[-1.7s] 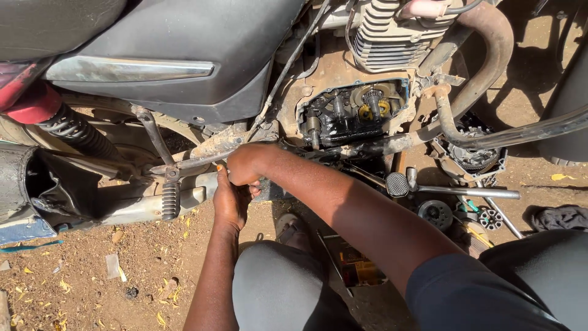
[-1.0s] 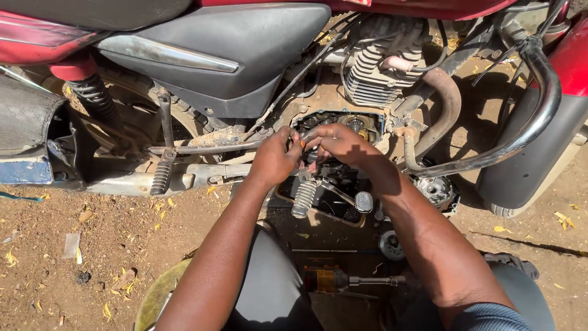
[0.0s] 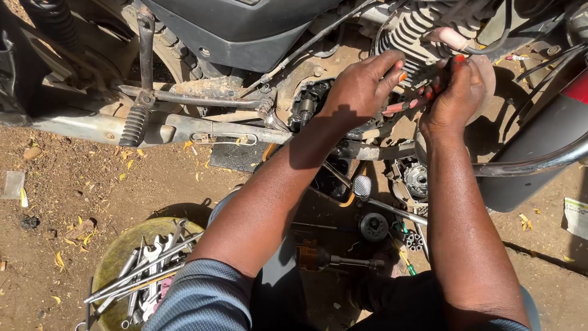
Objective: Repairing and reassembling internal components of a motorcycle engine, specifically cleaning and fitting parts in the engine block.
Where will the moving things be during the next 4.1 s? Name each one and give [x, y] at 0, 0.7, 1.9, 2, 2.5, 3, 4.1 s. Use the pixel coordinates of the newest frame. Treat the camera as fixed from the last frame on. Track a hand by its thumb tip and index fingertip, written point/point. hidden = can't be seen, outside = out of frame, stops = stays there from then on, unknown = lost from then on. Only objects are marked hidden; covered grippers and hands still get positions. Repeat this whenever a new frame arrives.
red-handled pliers: [390, 109] hidden [392, 102] [389, 102] [371, 80] [368, 81] [394, 107]
left hand: [403, 73]/[403, 60] [386, 98]/[391, 93] [415, 85]/[434, 93] [411, 83]/[435, 92] [364, 81]/[405, 76] [355, 84]/[393, 71] [408, 90]/[435, 95]
right hand: [462, 56]/[442, 60] [391, 71]/[438, 49] [446, 71]/[444, 76] [443, 67]/[442, 78] [369, 53]/[393, 54] [371, 58]/[383, 64] [454, 66]/[451, 76]

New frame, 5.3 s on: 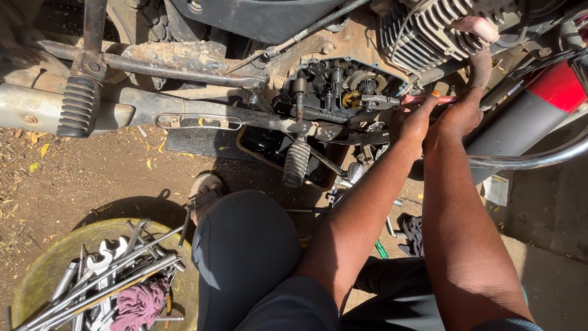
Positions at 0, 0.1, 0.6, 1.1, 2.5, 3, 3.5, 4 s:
red-handled pliers: [404, 101] [405, 101] [400, 98] [392, 94] [423, 154] hidden hidden hidden
left hand: [438, 95]/[421, 103] [436, 95]/[420, 105] [418, 90]/[424, 104] [407, 89]/[414, 104] [457, 169]/[442, 161] [111, 300]/[110, 305] [164, 159]/[168, 159] [371, 115]/[348, 106]
right hand: [480, 62]/[464, 66] [482, 66]/[465, 70] [485, 58]/[466, 69] [462, 78]/[445, 84] [420, 234]/[423, 199] [411, 251]/[405, 218] [417, 135]/[411, 131] [384, 106]/[386, 86]

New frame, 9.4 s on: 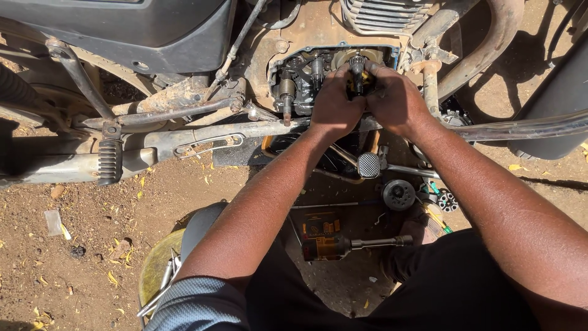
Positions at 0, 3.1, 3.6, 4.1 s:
pink cloth rag: hidden outside [130, 295] [204, 294]
left hand: [361, 96]/[356, 82] outside [139, 293]/[137, 296] [216, 261]/[220, 269]
right hand: [370, 96]/[369, 63] outside unknown

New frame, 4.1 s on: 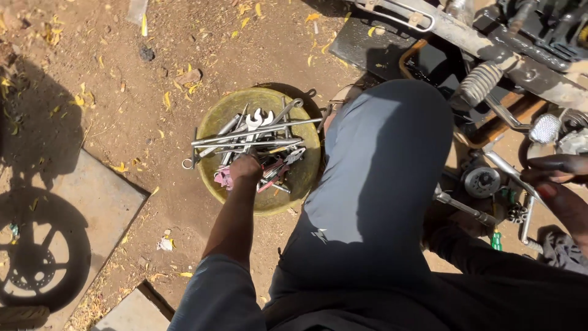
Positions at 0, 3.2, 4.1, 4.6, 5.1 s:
pink cloth rag: [225, 177] [234, 196] outside outside outside
left hand: [252, 154]/[248, 163] [249, 177]/[242, 185] outside outside [520, 17]/[496, 8]

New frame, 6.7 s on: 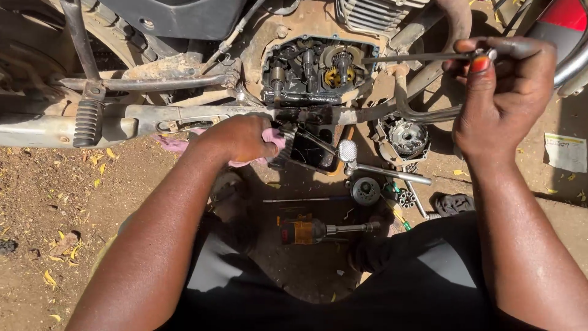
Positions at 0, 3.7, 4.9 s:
pink cloth rag: [266, 144] [289, 139] [289, 139]
thin metal rod tool: [423, 57] [353, 41] [350, 26]
left hand: [275, 155]/[265, 142] [342, 73]/[329, 81] [343, 73]/[332, 85]
right hand: [487, 63]/[498, 58] [393, 2]/[389, 13] outside

